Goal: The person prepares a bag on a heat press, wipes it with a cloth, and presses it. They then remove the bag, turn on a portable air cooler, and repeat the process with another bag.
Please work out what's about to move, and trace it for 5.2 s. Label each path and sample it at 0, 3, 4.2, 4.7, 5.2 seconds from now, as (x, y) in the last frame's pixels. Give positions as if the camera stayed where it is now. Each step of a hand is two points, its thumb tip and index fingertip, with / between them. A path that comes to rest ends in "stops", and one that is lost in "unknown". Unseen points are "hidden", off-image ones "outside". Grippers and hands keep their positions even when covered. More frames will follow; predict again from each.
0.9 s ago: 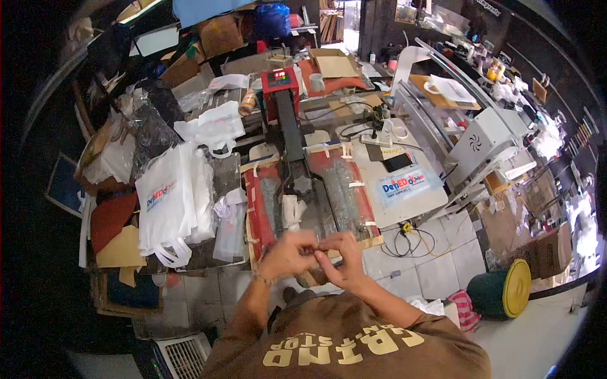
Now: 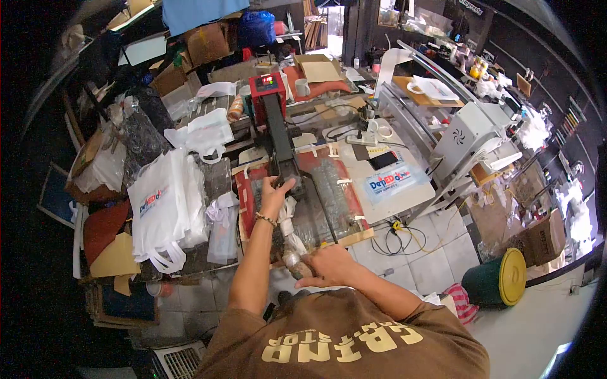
heat press upper platen with lever handle: (302, 203) hidden (267, 99) stops
white wiping cloth: (221, 208) hidden (298, 184) (305, 175) (302, 189)

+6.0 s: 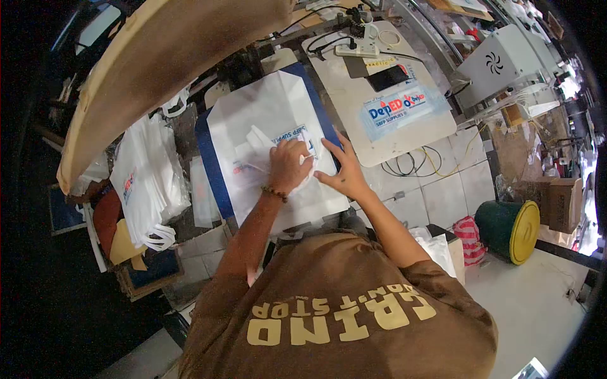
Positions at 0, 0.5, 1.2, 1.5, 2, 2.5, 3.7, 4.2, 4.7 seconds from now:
white wiping cloth: (268, 150) (256, 159) (280, 125) (227, 158) (333, 204) (349, 186) (340, 187) (338, 180) (324, 149)
left hand: (305, 157)/(300, 156) (286, 166)/(280, 166) (305, 129)/(301, 129) (258, 142)/(255, 143) (292, 145)/(294, 143) (297, 127)/(302, 120) (289, 149)/(291, 143) (282, 137)/(276, 124) (214, 137)/(204, 136)
right hand: (317, 173)/(324, 138) (318, 172)/(325, 138) (318, 173)/(325, 139) (316, 173)/(325, 138) (327, 200)/(326, 174) (339, 182)/(349, 183) (332, 185)/(332, 168) (330, 179)/(334, 162) (317, 148)/(322, 136)

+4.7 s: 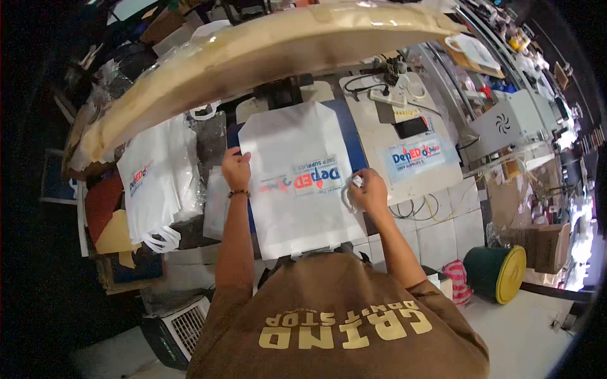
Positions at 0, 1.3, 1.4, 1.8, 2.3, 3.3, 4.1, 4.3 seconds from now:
heat press upper platen with lever handle: (270, 52) (324, 180) (395, 260) (325, 188) (304, 194) (298, 188) stops
white wiping cloth: (357, 184) (428, 279) (443, 293) (338, 269) (310, 267) (344, 248) stops
right hand: (352, 182)/(357, 172) (426, 256)/(422, 254) (448, 265)/(444, 262) (301, 279)/(305, 263) (308, 270)/(307, 253) (318, 283)/(305, 262) stops

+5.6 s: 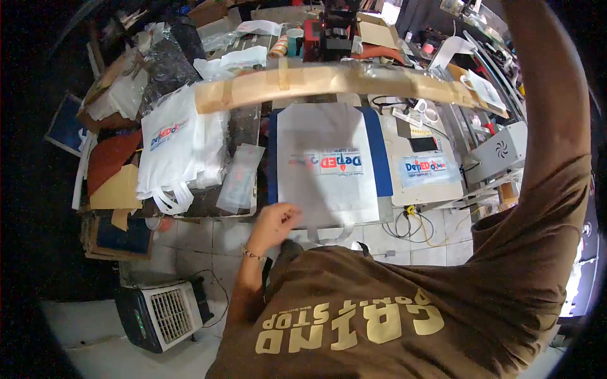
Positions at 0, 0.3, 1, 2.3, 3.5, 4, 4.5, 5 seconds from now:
heat press upper platen with lever handle: hidden (326, 44) (352, 51) stops
white wiping cloth: hidden hidden (314, 162) (349, 160) (347, 156) (336, 158) (310, 163) (350, 173)

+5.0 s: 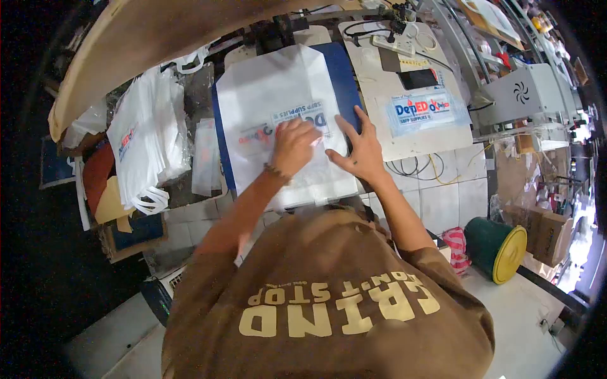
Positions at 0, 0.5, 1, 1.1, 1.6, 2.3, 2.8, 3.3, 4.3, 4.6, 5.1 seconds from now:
white wiping cloth: (311, 138) (334, 141) (238, 152) (237, 152) (285, 126) (250, 148) (293, 123) (318, 136) (334, 180) (333, 184) (333, 189)
left hand: (305, 141)/(316, 134) (324, 134)/(332, 134) (261, 145)/(265, 140) (251, 142)/(258, 134) (288, 123)/(290, 116) (252, 148)/(252, 147) (295, 120)/(295, 115) (323, 135)/(318, 132) (323, 131)/(319, 129) (314, 121)/(311, 121) (307, 110)/(305, 110)
right hand: (331, 151)/(339, 115) (331, 151)/(338, 116) (331, 151)/(339, 116) (331, 151)/(339, 116) (330, 150)/(338, 116) (330, 148)/(337, 114) (332, 150)/(339, 115) (334, 152)/(341, 116) (326, 170)/(322, 156) stops

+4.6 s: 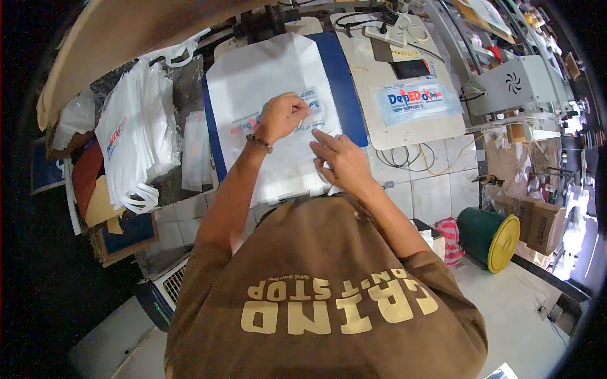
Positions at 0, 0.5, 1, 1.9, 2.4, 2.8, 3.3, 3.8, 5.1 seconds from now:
white tote bag with DepED logo: (273, 117) (273, 117) (273, 117) (273, 117) (273, 117) (276, 118) (355, 154) (423, 295) (406, 272)
white wiping cloth: (329, 172) (329, 177) (330, 180) (332, 181) (331, 169) (342, 186) (387, 234) (391, 288) (375, 242)
clear logo transfer film: (277, 117) (277, 116) (278, 112) (267, 94) (210, 67) (160, 214) hidden hidden hidden
left hand: (308, 109)/(305, 109) (301, 98)/(299, 98) (294, 90)/(292, 90) (276, 70)/(273, 71) (196, 61)/(196, 60) (160, 192)/(165, 183) (239, 199)/(241, 198) (265, 207)/(262, 207) (149, 144)/(136, 143)
right hand: (322, 157)/(315, 143) (322, 158)/(315, 143) (322, 159)/(315, 142) (322, 158)/(315, 143) (327, 153)/(330, 138) (333, 158)/(357, 152) (405, 218)/(417, 205) (403, 290)/(406, 293) (384, 220)/(380, 228)

